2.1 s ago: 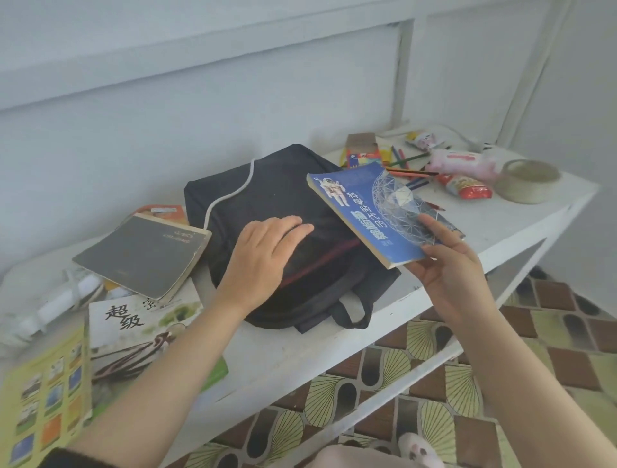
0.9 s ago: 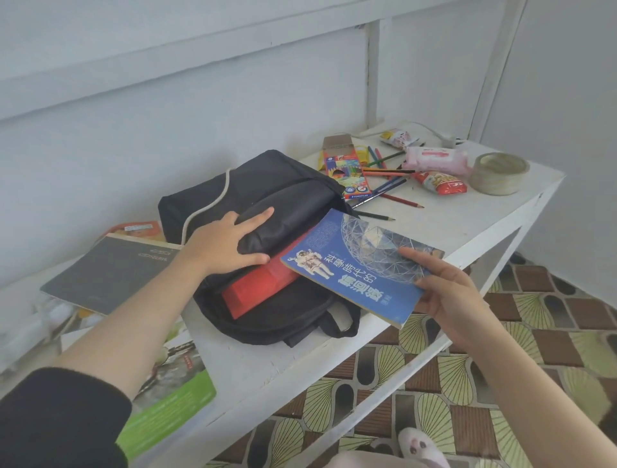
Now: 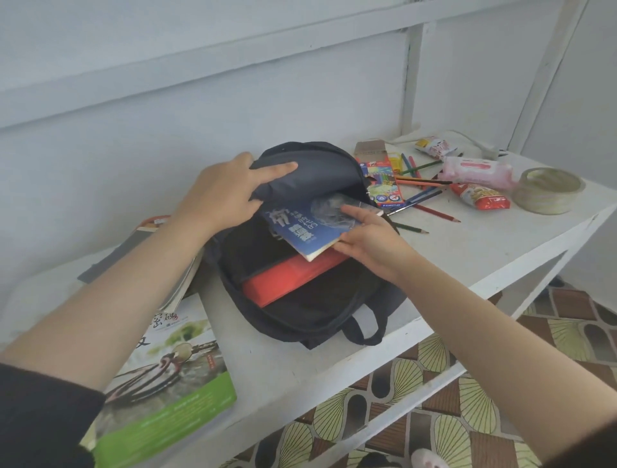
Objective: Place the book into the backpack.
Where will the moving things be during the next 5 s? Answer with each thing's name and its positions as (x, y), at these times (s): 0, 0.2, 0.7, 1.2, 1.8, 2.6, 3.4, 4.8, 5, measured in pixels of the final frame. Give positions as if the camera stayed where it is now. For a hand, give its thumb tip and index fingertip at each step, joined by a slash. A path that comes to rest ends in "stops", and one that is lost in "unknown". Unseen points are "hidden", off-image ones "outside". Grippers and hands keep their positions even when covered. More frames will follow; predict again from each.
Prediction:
blue book with astronaut cover: (316, 224) (304, 220) (300, 216) (294, 213) (295, 213) hidden hidden hidden hidden
grey notebook: (121, 255) (121, 255) (121, 255) (121, 255) (121, 255) (121, 255) (147, 269) (326, 274) (352, 281)
black backpack: (304, 249) (305, 250) (302, 248) (307, 249) (310, 249) (310, 238) stops
left hand: (257, 190)/(292, 156) (257, 190)/(292, 158) (273, 204)/(290, 155) (276, 191)/(290, 156) (276, 195)/(291, 160) (130, 355)/(126, 334) (138, 381)/(121, 351) (266, 277)/(271, 238) (292, 270)/(303, 239)
right hand: (341, 238)/(337, 210) (322, 233)/(326, 212) (294, 251)/(298, 221) (272, 241)/(282, 211) (284, 242)/(296, 212) (195, 280)/(196, 285) (170, 279)/(169, 261) (385, 274)/(364, 249) (406, 296)/(382, 262)

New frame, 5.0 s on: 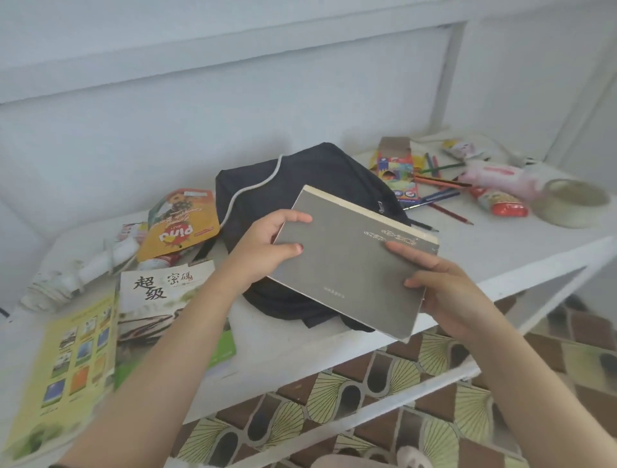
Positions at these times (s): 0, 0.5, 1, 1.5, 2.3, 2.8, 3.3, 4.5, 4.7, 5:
grey notebook: (352, 261) (437, 252) (463, 265) (459, 275) (457, 275) (461, 258) (371, 249) (320, 196) (316, 198) (313, 196)
black backpack: (289, 198) (289, 198) (306, 234) (309, 235) (311, 231) (311, 234) (311, 224) (316, 213) (316, 209) (318, 206)
left hand: (299, 246)/(312, 218) (333, 285)/(330, 226) (318, 248)/(329, 221) (292, 200)/(279, 164) (311, 245)/(316, 202) (298, 218)/(314, 179) (296, 175)/(311, 140) (296, 166)/(311, 138) stops
right hand: (403, 284)/(384, 248) (471, 295)/(476, 255) (490, 307)/(500, 274) (479, 315)/(492, 284) (478, 315)/(490, 286) (493, 299)/(499, 264) (426, 267)/(411, 235) (307, 227)/(327, 196) (303, 223)/(319, 193) (306, 222)/(317, 190)

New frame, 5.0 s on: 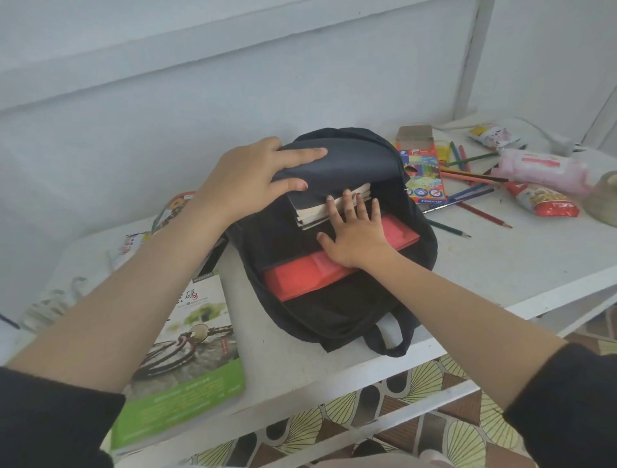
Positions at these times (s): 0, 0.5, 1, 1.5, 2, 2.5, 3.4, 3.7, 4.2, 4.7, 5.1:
grey notebook: (326, 203) (328, 221) stops
green and white book: (185, 355) (185, 355) (185, 355) (154, 359) (93, 349) (112, 348) (349, 270) (458, 258) (501, 273) (504, 277) (504, 280)
black backpack: (333, 239) (325, 254) (272, 303) (272, 303) (272, 303) (272, 303) (272, 303) (272, 303) (310, 265) (316, 257) (323, 256)
left hand: (304, 174)/(322, 142) (291, 219)/(291, 177) (156, 354)/(100, 319) (85, 383)/(99, 340) (17, 363)/(14, 321) outside (254, 263)/(247, 221) (351, 300)/(352, 253) (338, 268)/(364, 253) (341, 275)/(358, 220) (320, 221)/(333, 190)
right hand: (319, 231)/(330, 194) (308, 288)/(323, 273) (205, 346)/(218, 329) (202, 355)/(197, 319) (168, 304)/(145, 284) (178, 287)/(114, 257) (398, 275)/(391, 237) (497, 291)/(515, 255) (533, 313)/(560, 284) stops

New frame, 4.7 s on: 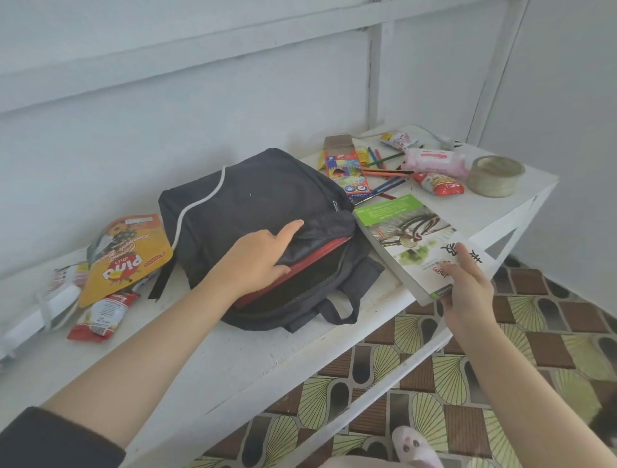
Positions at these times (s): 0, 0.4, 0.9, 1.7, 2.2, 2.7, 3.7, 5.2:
green and white book: (419, 243) (421, 245) (420, 246) (418, 245) (419, 245) (420, 229) (278, 219) (264, 206)
left hand: (293, 263)/(300, 213) (267, 217)/(274, 190) (252, 228)/(270, 195) (280, 250)/(262, 219) (278, 250)/(260, 210) (261, 209)/(254, 184) (245, 173)/(243, 141) (238, 173)/(238, 139)
right hand: (441, 265)/(454, 241) (441, 265)/(456, 241) (447, 263)/(459, 240) (443, 263)/(457, 237) (440, 259)/(457, 237) (451, 246)/(467, 222) (305, 214)/(310, 190) (274, 229)/(280, 209)

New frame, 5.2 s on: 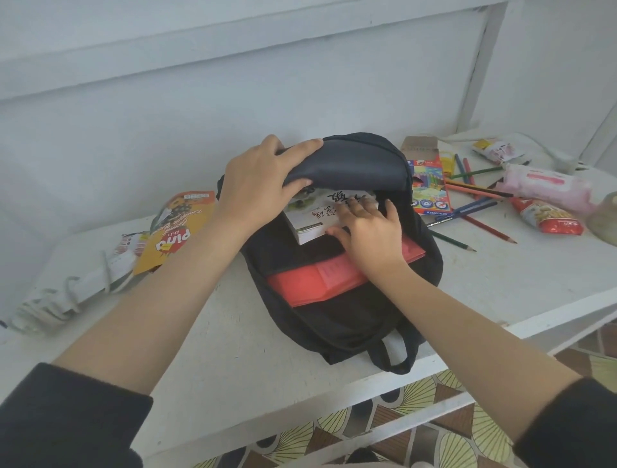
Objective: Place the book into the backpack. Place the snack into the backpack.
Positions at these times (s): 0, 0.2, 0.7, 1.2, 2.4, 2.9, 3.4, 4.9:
orange Pina biscuit pouch: (176, 228) (176, 228) (176, 228) (176, 228) (176, 228) (176, 228) (176, 228) (274, 250)
black backpack: (339, 249) (339, 248) (339, 247) (343, 246) (330, 241) stops
left hand: (306, 175)/(314, 136) (299, 176)/(309, 137) (297, 179)/(310, 141) (298, 189)/(318, 151) (290, 319)/(291, 292) (253, 306)/(260, 290) (169, 279)/(155, 262) (232, 245)/(226, 224)
right hand: (332, 238)/(342, 216) (330, 220)/(341, 197) (330, 236)/(339, 198) (331, 229)/(341, 194) (378, 281)/(372, 258) (356, 266)/(358, 258) (220, 230)/(214, 217) (313, 234)/(291, 218)

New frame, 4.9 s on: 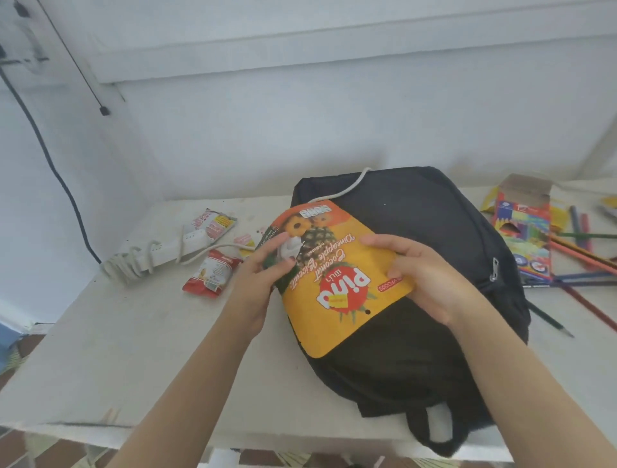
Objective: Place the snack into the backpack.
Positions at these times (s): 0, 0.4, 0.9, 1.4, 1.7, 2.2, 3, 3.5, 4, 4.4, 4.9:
orange Pina biscuit pouch: (333, 275) (401, 311) (511, 365) (534, 438) (501, 452) (489, 439) (414, 318) (358, 280) (349, 272) (340, 244) (337, 241)
black backpack: (415, 285) (415, 285) (415, 285) (382, 284) (378, 285) (383, 287) (396, 274) (405, 286) (411, 288) stops
left hand: (293, 256)/(292, 234) (360, 269)/(358, 226) (381, 371)/(404, 304) (356, 298)/(372, 290) (358, 285)/(379, 248) (348, 248)/(386, 236) (366, 214)/(393, 176) (366, 212)/(392, 180) (365, 208)/(389, 174) (367, 209)/(393, 179) (370, 211)/(393, 182)
right hand: (377, 269)/(358, 245) (435, 323)/(421, 280) (555, 402)/(552, 347) outside/(575, 412) outside/(531, 413) outside/(511, 393) (448, 321)/(438, 284) (370, 259)/(365, 236) (341, 323)/(342, 267) (320, 270)/(321, 235) (327, 271)/(332, 242)

